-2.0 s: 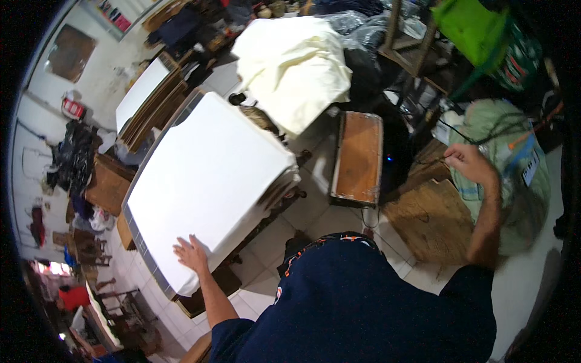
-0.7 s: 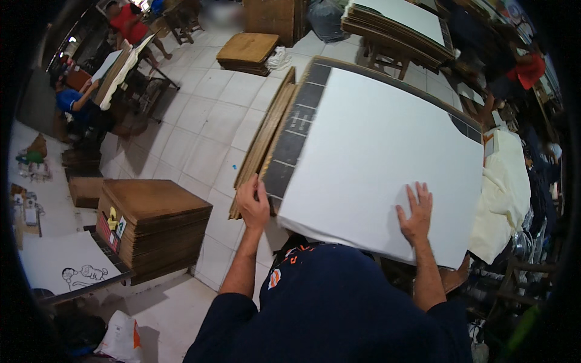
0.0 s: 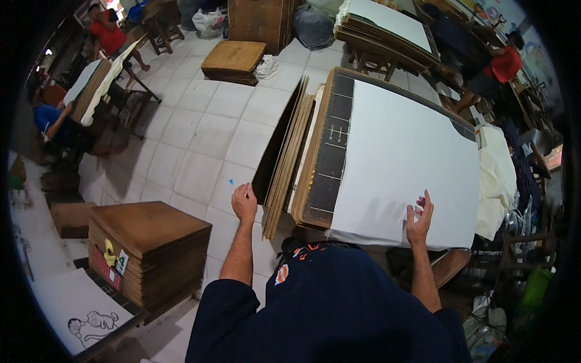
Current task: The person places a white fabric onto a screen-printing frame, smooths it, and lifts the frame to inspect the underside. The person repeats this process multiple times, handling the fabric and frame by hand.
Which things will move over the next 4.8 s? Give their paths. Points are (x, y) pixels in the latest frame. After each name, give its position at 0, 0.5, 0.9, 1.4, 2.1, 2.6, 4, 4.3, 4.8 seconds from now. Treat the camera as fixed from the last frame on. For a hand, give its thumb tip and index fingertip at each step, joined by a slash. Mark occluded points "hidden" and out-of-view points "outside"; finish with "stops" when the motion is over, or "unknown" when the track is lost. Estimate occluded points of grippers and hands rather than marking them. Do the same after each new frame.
black gridded printing board: (277, 148) (254, 170) (271, 194) (330, 117) (429, 68) (455, 111) (385, 153) (390, 152) (400, 150)
left hand: (253, 186)/(248, 184) (238, 155)/(236, 152) (324, 238)/(324, 214) (198, 186)/(203, 188) (296, 115)/(320, 115) (282, 118)/(292, 101) (274, 164)/(262, 155) (272, 163)/(261, 154) (274, 143)/(263, 127)
right hand: (410, 208)/(426, 191) (344, 214)/(340, 200) (323, 184)/(313, 185) (436, 207)/(433, 202) (426, 248)/(412, 217) (488, 219)/(483, 205) (431, 234)/(424, 234) (430, 234)/(420, 239) (455, 221)/(451, 231)

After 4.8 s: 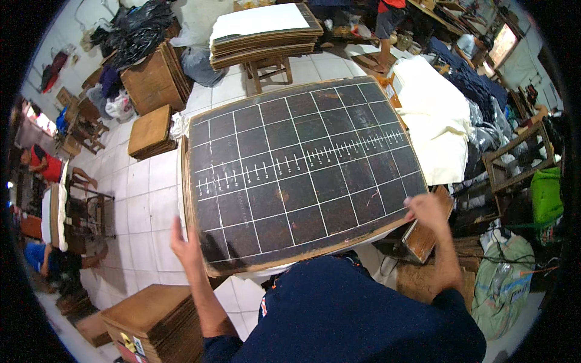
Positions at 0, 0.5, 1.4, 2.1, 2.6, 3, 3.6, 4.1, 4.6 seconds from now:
left hand: (190, 226)/(177, 216) (167, 361)/(155, 343) (202, 345)/(191, 325) (185, 338)/(163, 314) (178, 343)/(152, 322) (181, 356)/(155, 339) outside (223, 246)/(217, 231) (320, 203)/(305, 189)
right hand: (407, 199)/(409, 210) (503, 140)/(491, 118) (464, 149)/(453, 135) (462, 153)/(452, 138) (468, 153)/(458, 135) (475, 158)/(466, 138) unknown

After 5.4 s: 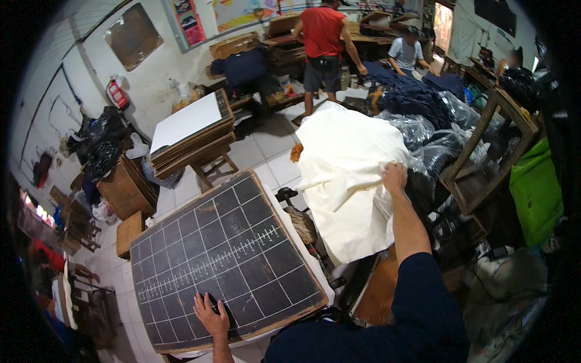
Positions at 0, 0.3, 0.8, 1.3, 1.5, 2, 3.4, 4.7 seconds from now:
white fabric shirt panel: (350, 177) (350, 177) (294, 307) outside outside (177, 358) (165, 240) (182, 292)
left hand: (219, 303)/(206, 295) (222, 303)/(208, 294) (290, 357)/(287, 346) outside unknown
right hand: (386, 173)/(387, 166) (392, 155)/(394, 155) outside/(276, 346) outside outside (239, 308)/(221, 298) (225, 261)/(226, 246) (204, 344)/(214, 351)

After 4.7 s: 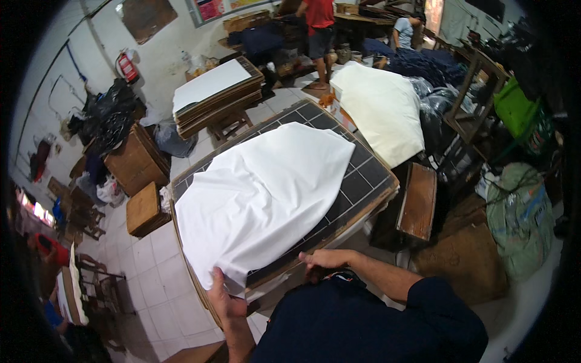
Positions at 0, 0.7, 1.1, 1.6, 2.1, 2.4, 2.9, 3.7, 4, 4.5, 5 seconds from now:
white fabric shirt panel: (263, 198) (264, 211) (217, 130) (229, 140) (260, 174) (262, 174) (270, 181) (275, 186) (277, 188) (278, 190) (287, 191)
left hand: (213, 269)/(215, 258) (145, 310)/(150, 303) (117, 162)/(122, 160) (162, 198)/(166, 198) (189, 240)/(190, 242) (201, 249)/(198, 249) (218, 263)/(209, 261) (221, 282)/(210, 278) (227, 289)/(216, 285) (232, 294)/(221, 289) (234, 298)/(218, 290)
right hand: (297, 253)/(297, 271) (391, 114)/(375, 115) (352, 47)/(342, 46) (337, 107)/(332, 108) (347, 134)/(350, 140) (365, 136)/(370, 144) (385, 142)/(390, 149) (389, 158)/(395, 164) (392, 158)/(398, 163) stops

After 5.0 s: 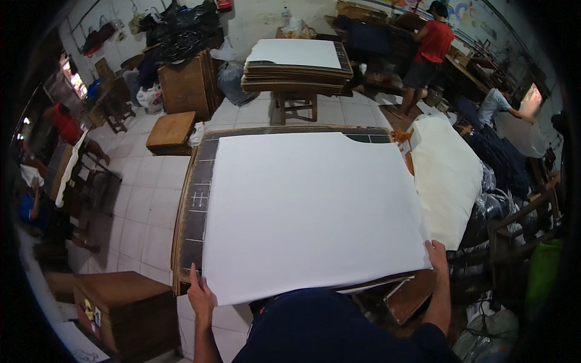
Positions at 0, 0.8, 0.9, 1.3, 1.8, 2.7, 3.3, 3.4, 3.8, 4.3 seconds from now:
white fabric shirt panel: (313, 213) (311, 211) (309, 211) (304, 206) (304, 211) (316, 219) (317, 223) (318, 223) (331, 222) (324, 216)
left hand: (203, 279)/(192, 265) (203, 282)/(193, 266) (203, 281)/(195, 266) (205, 278)/(190, 270) (198, 282)/(183, 280) (251, 291)/(254, 290) (308, 297)/(311, 292) (317, 296)/(319, 291) (336, 297)/(336, 293) (294, 295)/(298, 290)
right hand: (427, 242)/(426, 248) (425, 246)/(426, 252) (425, 246)/(426, 253) (424, 246)/(421, 256) (424, 252)/(420, 260) (425, 258)/(422, 260) (418, 259)/(417, 261) (418, 260)/(417, 262) (413, 266)/(411, 268) (411, 258)/(403, 261)

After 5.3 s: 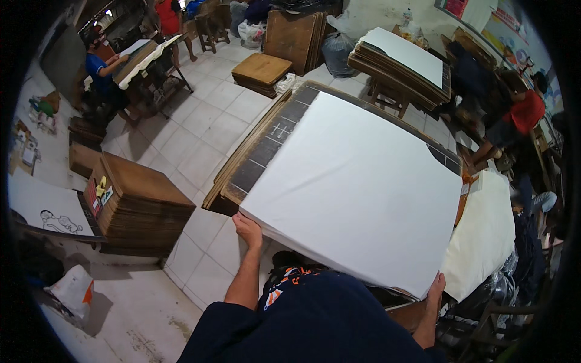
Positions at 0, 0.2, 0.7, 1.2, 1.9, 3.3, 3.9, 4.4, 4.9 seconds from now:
left hand: (238, 212)/(240, 213) (243, 214)/(244, 215) (314, 217)/(317, 196) (336, 141)/(336, 123) (333, 110)/(325, 96) (338, 215)/(345, 192) (345, 279)/(362, 261) (307, 224)/(308, 213) (225, 178)/(229, 182)
right hand: (437, 270)/(432, 276) (438, 270)/(432, 275) (365, 230)/(380, 213) (359, 153)/(369, 135) (395, 147)/(409, 135) (369, 250)/(390, 238) (427, 270)/(436, 270) (406, 313)/(399, 312) (309, 277)/(318, 279)

